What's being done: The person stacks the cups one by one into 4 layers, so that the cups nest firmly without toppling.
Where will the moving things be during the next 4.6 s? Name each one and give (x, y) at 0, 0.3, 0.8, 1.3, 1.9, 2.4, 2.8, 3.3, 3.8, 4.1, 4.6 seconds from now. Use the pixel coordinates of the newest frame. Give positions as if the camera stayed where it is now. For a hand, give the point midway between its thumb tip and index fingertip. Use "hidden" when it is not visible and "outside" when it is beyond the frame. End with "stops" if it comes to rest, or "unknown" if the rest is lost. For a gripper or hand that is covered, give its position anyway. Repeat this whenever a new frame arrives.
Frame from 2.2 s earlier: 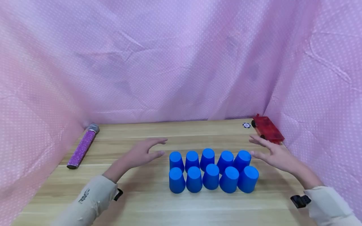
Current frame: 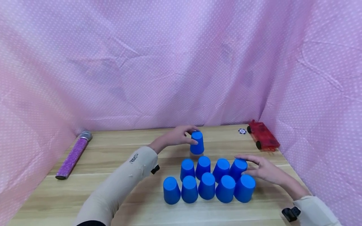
blue plastic cup: (238, 168) (238, 168) (238, 168) (238, 168) (238, 168) (238, 168) (238, 166) (238, 157) (228, 147) (222, 146) (216, 146)
left hand: (198, 137) (200, 139) (202, 142) (203, 143) (192, 138) (183, 158) (185, 163) (188, 165) stops
right hand: (239, 165) (239, 165) (239, 165) (239, 165) (239, 165) (239, 165) (239, 164) (239, 153) (229, 141) (222, 141) (216, 141)

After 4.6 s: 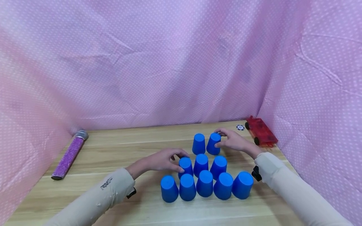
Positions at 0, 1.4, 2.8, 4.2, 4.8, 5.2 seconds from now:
blue plastic cup: (186, 166) (185, 167) (184, 146) (185, 145) (185, 145) (185, 142)
left hand: (185, 165) (185, 166) (184, 140) (185, 140) stops
right hand: (214, 139) (219, 136) (219, 163) unknown

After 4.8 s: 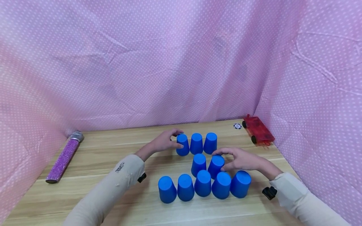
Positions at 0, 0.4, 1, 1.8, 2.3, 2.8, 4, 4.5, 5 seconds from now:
blue plastic cup: (216, 166) (216, 166) (216, 166) (218, 164) (224, 156) (228, 146) (224, 144) stops
left hand: (182, 139) (184, 138) (194, 157) (199, 163) stops

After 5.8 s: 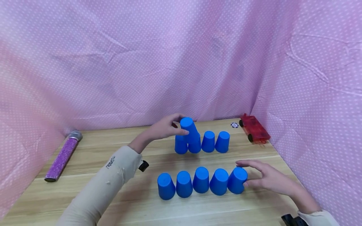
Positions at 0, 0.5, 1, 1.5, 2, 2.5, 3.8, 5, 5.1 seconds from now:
blue plastic cup: (237, 180) (237, 180) (237, 180) (237, 180) (237, 180) (238, 181) (229, 133) (219, 127) (220, 127)
left hand: (187, 127) (186, 121) (185, 123) (186, 123) (186, 124) (175, 123) (160, 179) (163, 181) (163, 181)
right hand: (240, 175) (238, 177) (237, 177) (237, 177) (238, 177) (238, 177) (232, 127) (221, 121) (221, 121)

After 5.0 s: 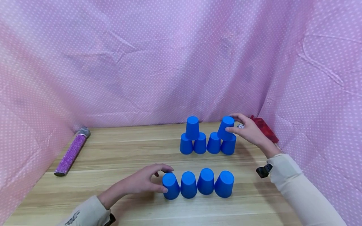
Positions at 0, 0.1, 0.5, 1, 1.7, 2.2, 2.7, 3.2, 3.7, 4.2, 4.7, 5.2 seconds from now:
blue plastic cup: (171, 186) (171, 186) (171, 186) (171, 186) (171, 186) (169, 182) (171, 140) (210, 119) (213, 123) (211, 126) stops
left hand: (169, 181) (169, 181) (169, 182) (169, 183) (170, 182) (168, 178) (169, 136) (209, 113) (216, 117) (212, 121) (212, 121) (205, 113)
right hand: (228, 122) (228, 122) (228, 123) (227, 123) (231, 122) (250, 121) (243, 154) (226, 176) (227, 180) (227, 181) unknown

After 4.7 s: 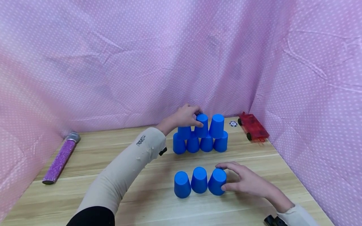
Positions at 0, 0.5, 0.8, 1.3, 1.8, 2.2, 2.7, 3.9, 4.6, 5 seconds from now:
blue plastic cup: (217, 181) (217, 181) (218, 175) (220, 122) (212, 108) (212, 108) (211, 108) stops
blue plastic cup: (182, 185) (182, 185) (182, 185) (182, 185) (182, 185) (182, 185) (182, 185) (182, 184) (172, 144) (180, 114)
left hand: (202, 120) (194, 112) (180, 151) (179, 177) (181, 181) (181, 182) (181, 182) (181, 182) (169, 141) (177, 109)

